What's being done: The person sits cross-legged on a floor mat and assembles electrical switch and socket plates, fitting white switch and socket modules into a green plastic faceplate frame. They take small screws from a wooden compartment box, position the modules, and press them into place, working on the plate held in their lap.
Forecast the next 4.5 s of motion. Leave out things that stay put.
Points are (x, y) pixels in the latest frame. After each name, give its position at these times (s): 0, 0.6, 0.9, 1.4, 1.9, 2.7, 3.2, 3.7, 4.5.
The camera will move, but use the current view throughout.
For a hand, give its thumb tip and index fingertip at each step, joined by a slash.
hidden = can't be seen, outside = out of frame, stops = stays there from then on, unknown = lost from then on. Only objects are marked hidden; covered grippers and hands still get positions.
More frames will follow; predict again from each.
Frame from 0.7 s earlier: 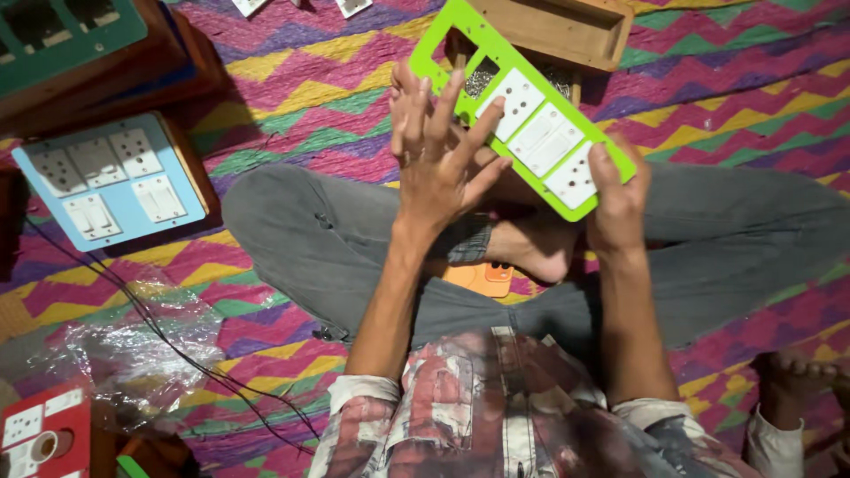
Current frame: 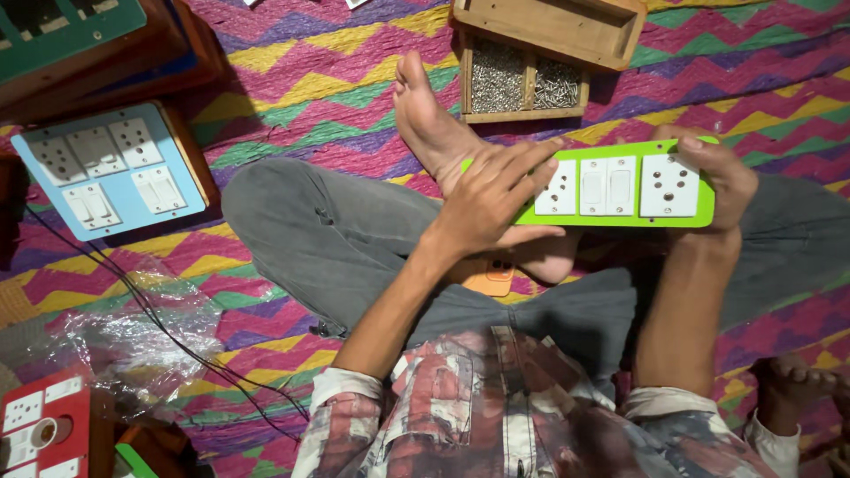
green faceplate with white switches and sockets: (592, 183) (376, 63) (367, 58) (401, 62) (443, 71) stops
small metal screw: hidden hidden hidden hidden (495, 104) (470, 91) (474, 98) stops
left hand: (560, 232)/(555, 162) (362, 108)/(402, 76) (348, 97)/(404, 69) (375, 101)/(422, 72) (407, 106)/(449, 77) (414, 103)/(448, 75) (409, 100)/(456, 74) (405, 105)/(451, 74) (404, 107)/(447, 75)
right hand: (704, 129)/(663, 161) (490, 104)/(489, 90) (485, 101)/(485, 89) (490, 89)/(495, 81) (500, 104)/(507, 97) (475, 100)/(478, 87) (475, 106)/(487, 95) (469, 119)/(486, 93) (469, 116)/(487, 95)

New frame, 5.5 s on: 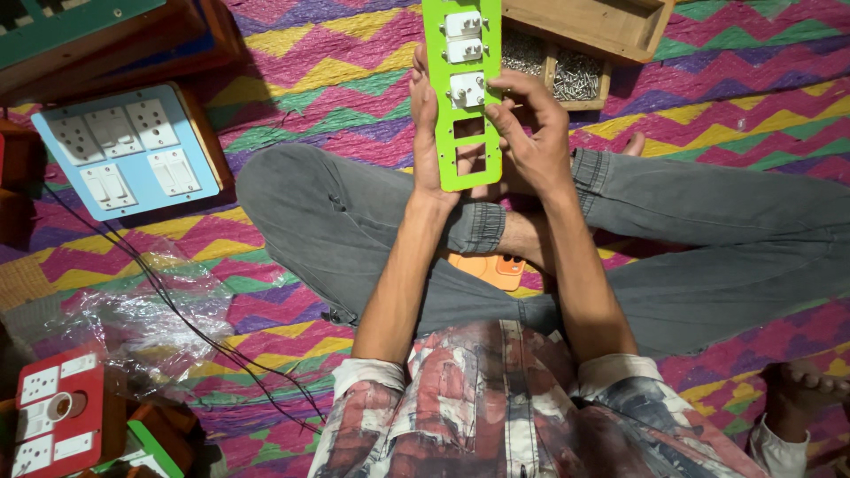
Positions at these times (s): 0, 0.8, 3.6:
green faceplate with white switches and sockets: (465, 62) (468, 65) (474, 97)
left hand: (424, 96)/(462, 65) (427, 101)/(464, 70) (508, 111)/(510, 98)
right hand: (488, 111)/(502, 89) (490, 107)/(509, 93) outside

